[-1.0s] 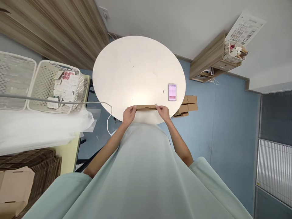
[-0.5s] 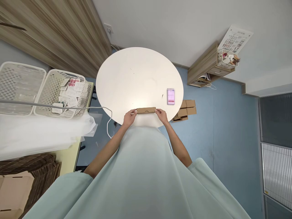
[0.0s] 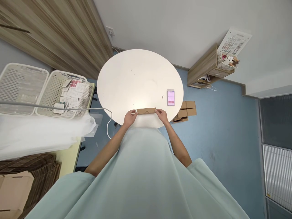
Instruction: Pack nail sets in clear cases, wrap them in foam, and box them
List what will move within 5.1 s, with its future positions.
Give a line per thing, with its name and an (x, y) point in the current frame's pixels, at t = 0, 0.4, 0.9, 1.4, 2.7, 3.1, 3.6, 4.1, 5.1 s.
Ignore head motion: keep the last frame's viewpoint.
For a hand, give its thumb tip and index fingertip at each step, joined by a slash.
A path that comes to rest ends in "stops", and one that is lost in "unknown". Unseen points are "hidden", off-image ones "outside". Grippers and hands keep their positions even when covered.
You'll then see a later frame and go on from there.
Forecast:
small brown cardboard box: (146, 111) (146, 111) (147, 113) (148, 116) (181, 134) (190, 134) (201, 123) (201, 116) (185, 105)
left hand: (138, 112)/(136, 111) (138, 112)/(135, 111) (139, 117)/(139, 117) (141, 121)/(140, 119) (173, 138)/(170, 136) (184, 138)/(180, 136) (196, 127)/(192, 126) (196, 121)/(193, 120) (181, 110)/(180, 109)
right hand: (155, 110)/(155, 110) (155, 110)/(155, 111) (155, 115)/(155, 114) (156, 121)/(155, 120) (189, 140)/(188, 137) (199, 139)/(197, 137) (208, 126)/(206, 127) (207, 118)/(206, 120) (191, 106)/(189, 108)

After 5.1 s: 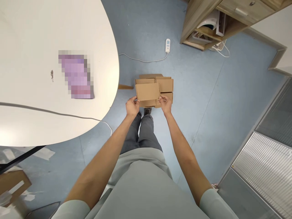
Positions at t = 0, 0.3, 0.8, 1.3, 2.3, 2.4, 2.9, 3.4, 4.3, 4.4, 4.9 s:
small brown cardboard box: (148, 92) (145, 86) (146, 87) (146, 87) (146, 87) (146, 87) (146, 87) (146, 87) hidden hidden hidden
left hand: (139, 101)/(140, 97) (137, 94)/(139, 91) (138, 97)/(137, 93) (147, 115)/(147, 111) (91, 162)/(97, 146) (69, 172)/(77, 155) outside outside unknown
right hand: (159, 95)/(159, 96) (155, 89)/(156, 91) (155, 95)/(156, 95) (161, 112)/(162, 112) (114, 165)/(124, 151) (91, 179)/(105, 162) outside unknown

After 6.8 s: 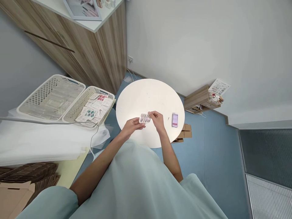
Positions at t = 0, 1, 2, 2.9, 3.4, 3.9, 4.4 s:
card of pale purple press-on nails: (145, 118) (139, 115) (142, 120) (140, 119) (141, 121) stops
left hand: (147, 124)/(144, 120) (140, 120)/(137, 115) (137, 122)/(146, 120) (141, 126)/(136, 118) (136, 122)/(134, 118) (137, 121)/(134, 118) (141, 116)/(139, 123)
right hand: (148, 111)/(149, 116) (140, 113)/(141, 116) (147, 114)/(145, 118) (141, 118)/(141, 122) (147, 117)/(147, 121) (147, 116)/(147, 119) (147, 120)/(146, 121)

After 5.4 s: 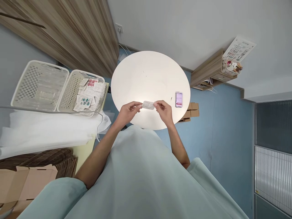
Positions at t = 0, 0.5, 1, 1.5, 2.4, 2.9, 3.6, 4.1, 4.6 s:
card of pale purple press-on nails: (148, 105) (147, 105) (148, 108) (132, 112) (127, 109) stops
left hand: (143, 105)/(142, 106) (150, 102)/(146, 107) (150, 104)/(147, 110) (130, 112)/(127, 110) (91, 111)/(95, 108) (52, 101)/(52, 95) (36, 91)/(35, 93) (48, 93)/(37, 88) (84, 98)/(59, 79)
right hand: (154, 103)/(154, 105) (152, 111)/(150, 109) (147, 112)/(148, 100) (128, 116)/(126, 105) (119, 109)/(117, 109) (87, 105)/(87, 107) (79, 111)/(79, 113) (86, 111)/(85, 113) (93, 100)/(96, 102)

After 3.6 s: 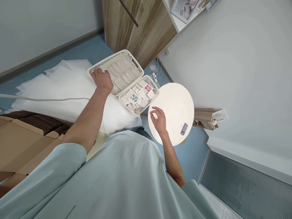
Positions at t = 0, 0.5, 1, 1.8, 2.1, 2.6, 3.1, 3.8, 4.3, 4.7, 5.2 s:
clear hinged plastic case: hidden hidden (168, 105) (184, 126) (187, 133) (191, 136) (187, 140) (185, 142) (186, 141) (185, 139) (187, 135)
left hand: (118, 75)/(111, 73) (124, 80)/(119, 72) (166, 110)/(167, 96) (183, 131)/(185, 115) (186, 133)/(182, 117) (188, 141)/(193, 121) (187, 146)/(193, 126) (186, 149)/(190, 127) (187, 148)/(191, 128) (186, 146)/(191, 126) (186, 141)/(186, 121)
right hand: (152, 113)/(149, 114) (155, 115)/(152, 116) (174, 117)/(172, 117) (189, 127)/(185, 126) (193, 137)/(189, 130) (190, 142)/(189, 131) (184, 146)/(183, 133) (182, 150)/(180, 136) (182, 149)/(181, 136) (182, 147)/(180, 134) (192, 140)/(186, 128)

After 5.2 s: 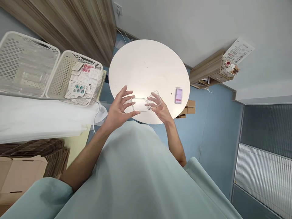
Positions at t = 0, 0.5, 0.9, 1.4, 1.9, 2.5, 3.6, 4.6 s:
card of pale purple press-on nails: (125, 100) (125, 100) (125, 100) (125, 100) (128, 101) (131, 102) (159, 104) (150, 111)
clear hinged plastic case: (145, 103) (149, 100) (145, 100) (120, 103) (101, 109) (109, 107) (156, 99) (150, 103)
left hand: (140, 114)/(127, 84) (142, 106)/(134, 88) (140, 103)/(134, 88) (117, 105)/(109, 96) (97, 111)/(88, 103) (105, 109)/(100, 99) (155, 102)/(148, 88) (147, 105)/(143, 93)
right hand: (151, 108)/(150, 94) (155, 96)/(154, 100) (150, 95)/(151, 99) (132, 92)/(134, 94) (131, 105)/(131, 99) (135, 103)/(135, 102) (163, 102)/(162, 100) (159, 93)/(158, 92)

